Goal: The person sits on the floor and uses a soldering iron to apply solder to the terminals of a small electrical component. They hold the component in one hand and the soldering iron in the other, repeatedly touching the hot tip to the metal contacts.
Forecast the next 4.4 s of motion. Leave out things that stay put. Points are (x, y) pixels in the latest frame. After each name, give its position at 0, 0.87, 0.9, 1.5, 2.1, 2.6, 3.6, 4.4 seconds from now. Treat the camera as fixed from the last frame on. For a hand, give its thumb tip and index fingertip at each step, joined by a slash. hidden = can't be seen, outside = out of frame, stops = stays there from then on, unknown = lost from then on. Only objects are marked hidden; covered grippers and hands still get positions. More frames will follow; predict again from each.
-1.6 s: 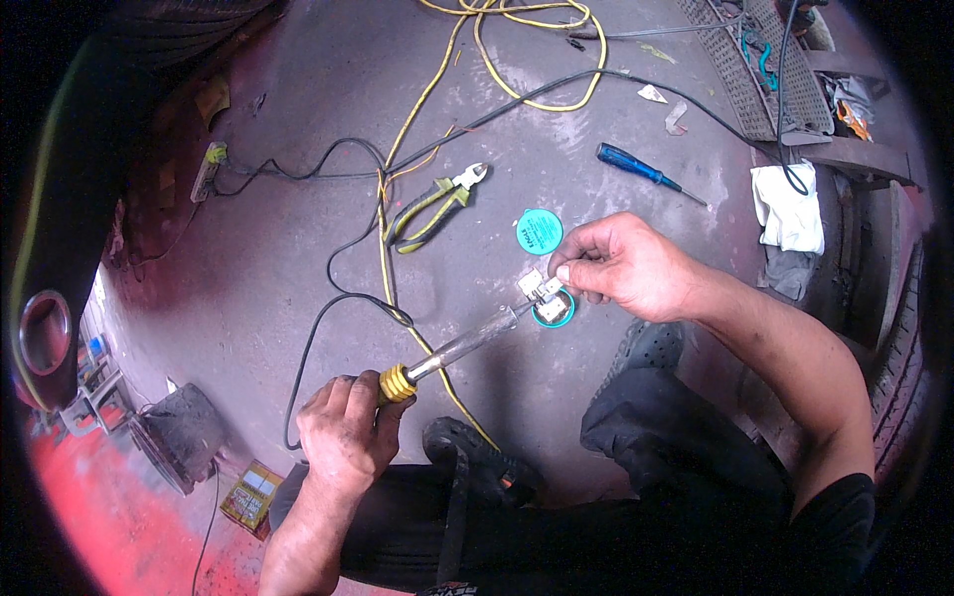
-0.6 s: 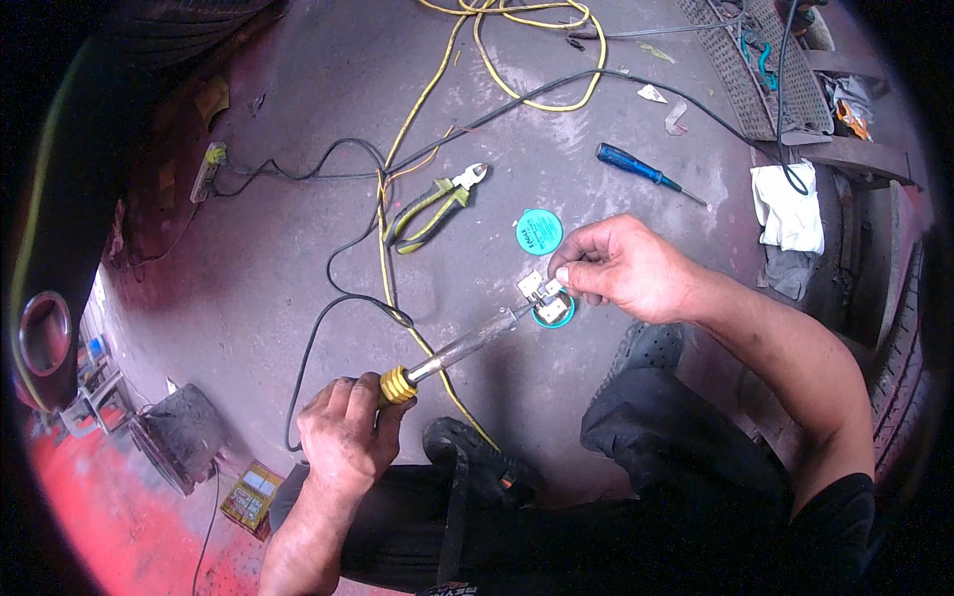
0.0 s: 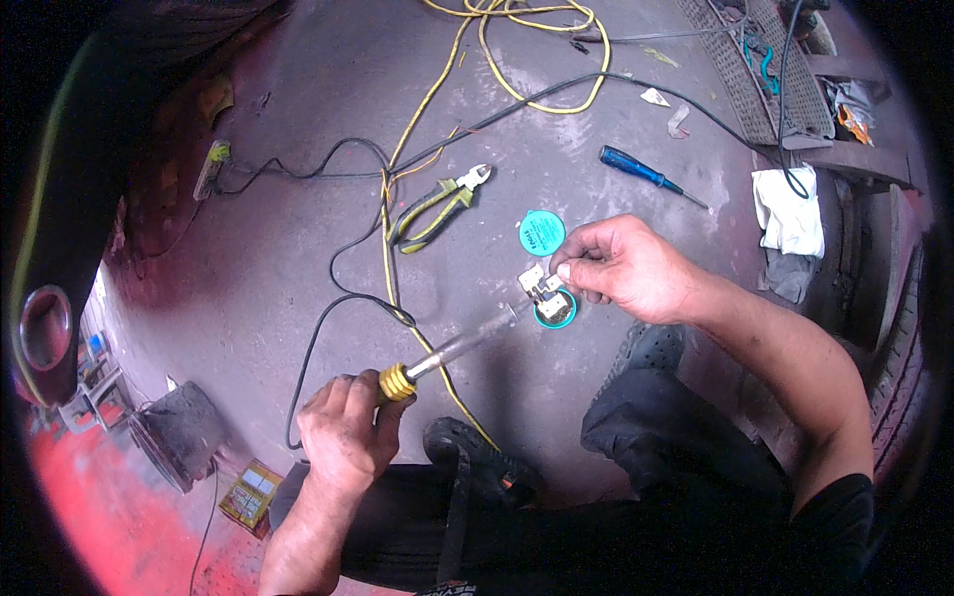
yellow-handled soldering iron: (422, 368) (401, 429) (410, 430) (461, 433) (470, 440) (477, 431) (494, 434) (419, 435)
small electrical component with copper terminals: (543, 291) (529, 272) (535, 275) (595, 297) (587, 303) (580, 270) (581, 237) (562, 325)
left hand: (400, 398)/(376, 376) (420, 469)/(392, 454) (428, 475)/(397, 457) (459, 474)/(428, 457) (465, 475)/(437, 460) (477, 474)/(451, 457) (507, 476)/(479, 455) (416, 478)/(381, 454)
right hand: (562, 273)/(556, 279) (557, 253)/(555, 234) (561, 253)/(557, 231) (622, 287)/(634, 262) (616, 291)/(627, 266) (615, 268)/(629, 251) (608, 255)/(601, 204) (580, 300)/(554, 298)

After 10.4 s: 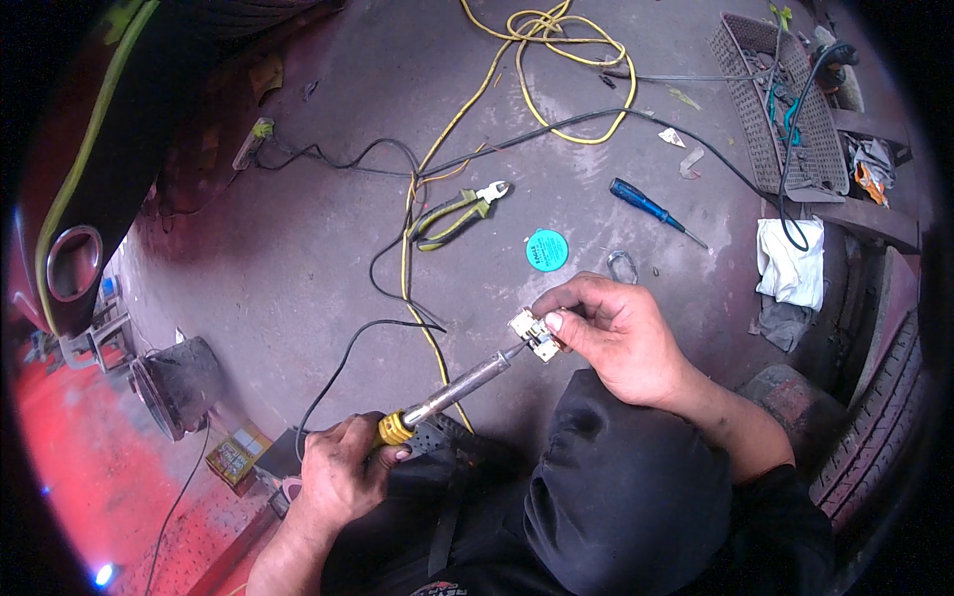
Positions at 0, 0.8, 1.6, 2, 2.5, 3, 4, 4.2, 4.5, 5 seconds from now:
yellow-handled soldering iron: (417, 414) (418, 416) (418, 416) (418, 415) (421, 416) (419, 415) (422, 415) (416, 414) (422, 417) (400, 407)
right hand: (550, 320)/(536, 315) (553, 322)/(534, 318) (550, 319)/(533, 313) (551, 319)/(532, 314) (550, 319)/(532, 313) (549, 320)/(533, 316) (549, 318)/(534, 313) (550, 319)/(534, 313) (548, 319)/(534, 314) (552, 305)/(541, 288)

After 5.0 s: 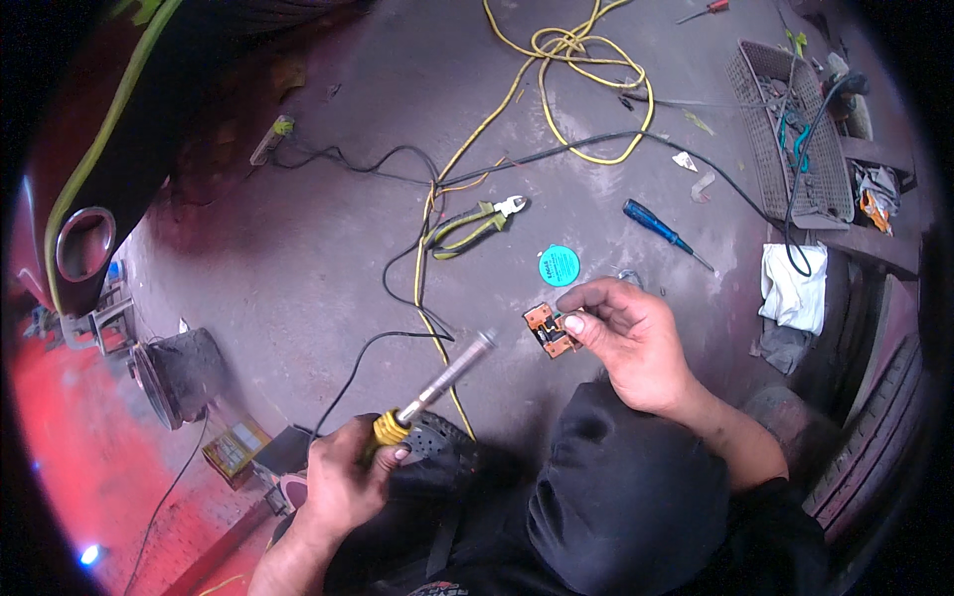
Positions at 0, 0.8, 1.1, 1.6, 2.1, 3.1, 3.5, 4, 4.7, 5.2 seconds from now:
yellow-handled soldering iron: (410, 410) (424, 323) (429, 328) (446, 330) (439, 333) (443, 336) (437, 337) (413, 330) (404, 309) (407, 295)
small electrical component with copper terminals: (550, 329) (489, 361) (492, 345) (497, 355) (496, 354) (499, 354) (500, 355) (489, 357) (523, 281) (634, 199)
left hand: (401, 451)/(379, 430) (464, 362)/(470, 365) (476, 373)/(477, 370) (485, 375)/(482, 374) (486, 378)/(480, 373) (493, 380)/(485, 374) (490, 380)/(485, 373) (464, 369)/(473, 373) (439, 355)/(429, 351) (420, 340)/(408, 330)
right hand: (568, 320)/(558, 303) (508, 353)/(506, 343) (510, 343)/(510, 333) (504, 336)/(494, 342) (515, 333)/(503, 338) (517, 347)/(514, 327) (519, 356)/(514, 330) (512, 370)/(514, 343) (545, 288)/(546, 248) (647, 201)/(639, 188)

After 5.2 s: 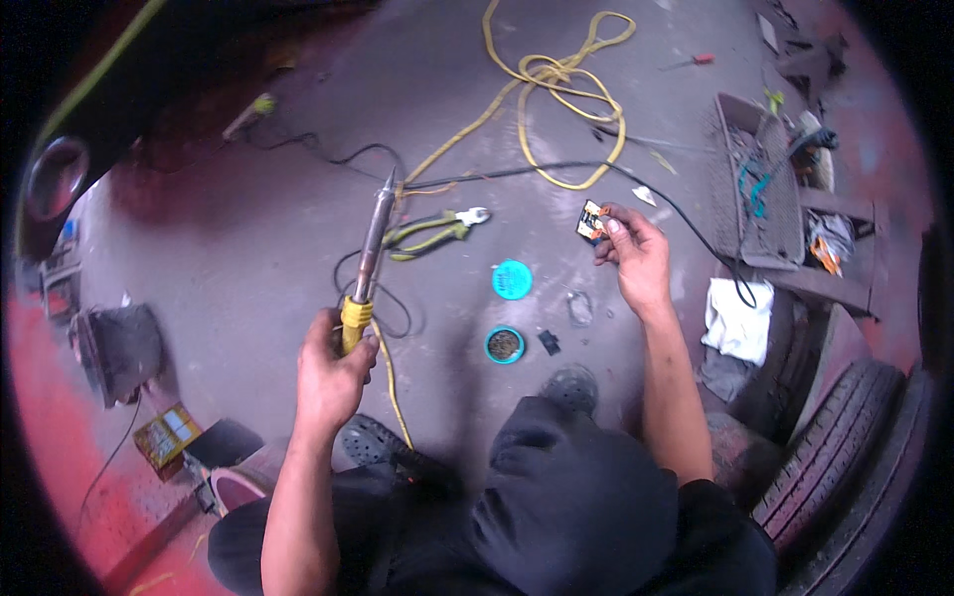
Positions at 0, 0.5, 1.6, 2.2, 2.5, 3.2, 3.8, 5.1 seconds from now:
yellow-handled soldering iron: (362, 289) (459, 311) (482, 276) (446, 241) (454, 276) (363, 320) (387, 344) (427, 363)
small electrical component with copper terminals: (593, 223) (633, 286) (627, 294) (615, 294) (660, 284) (609, 351) (560, 407) (553, 425)
left hand: (370, 336)/(359, 325) (441, 346)/(432, 326) (473, 306)/(457, 289) (438, 292)/(429, 280) (429, 322)/(419, 301) (320, 333)/(316, 299) (327, 320)/(348, 290) (369, 332)/(402, 306)
right hand: (606, 226)/(599, 214) (647, 292)/(637, 277) (633, 303)/(631, 291) (622, 295)/(615, 288) (672, 290)/(671, 286) (638, 351)/(632, 326) (570, 384)/(554, 374) (557, 407)/(543, 397)

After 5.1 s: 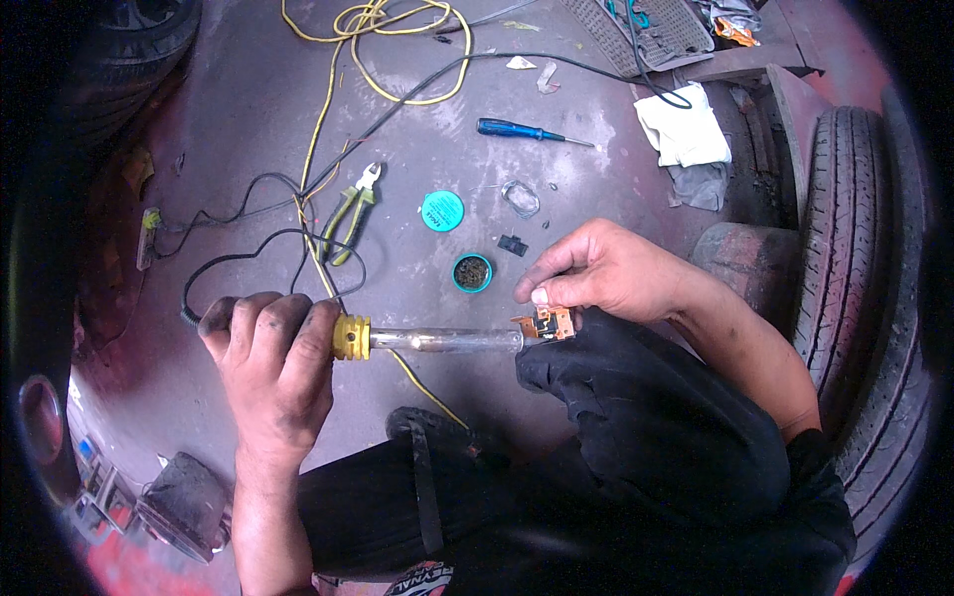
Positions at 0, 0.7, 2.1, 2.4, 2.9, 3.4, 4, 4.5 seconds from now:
yellow-handled soldering iron: (388, 338) (363, 343) (404, 341) (403, 342) (402, 341) (402, 340) (297, 333) (347, 349)
small electrical component with copper terminals: (547, 323) (541, 310) (555, 335) (555, 335) (556, 335) (555, 331) (528, 246) (536, 246)
left hand: (324, 344)/(329, 304) (307, 357)/(302, 319) (347, 346)/(352, 305) (344, 344)/(350, 305) unknown
right hand: (539, 304)/(522, 302) (536, 284)/(517, 286) (548, 315)/(524, 318) (548, 316)/(524, 319) (548, 314)/(523, 315) (547, 309)/(523, 311) (549, 231)/(530, 207) (561, 241)/(550, 214)

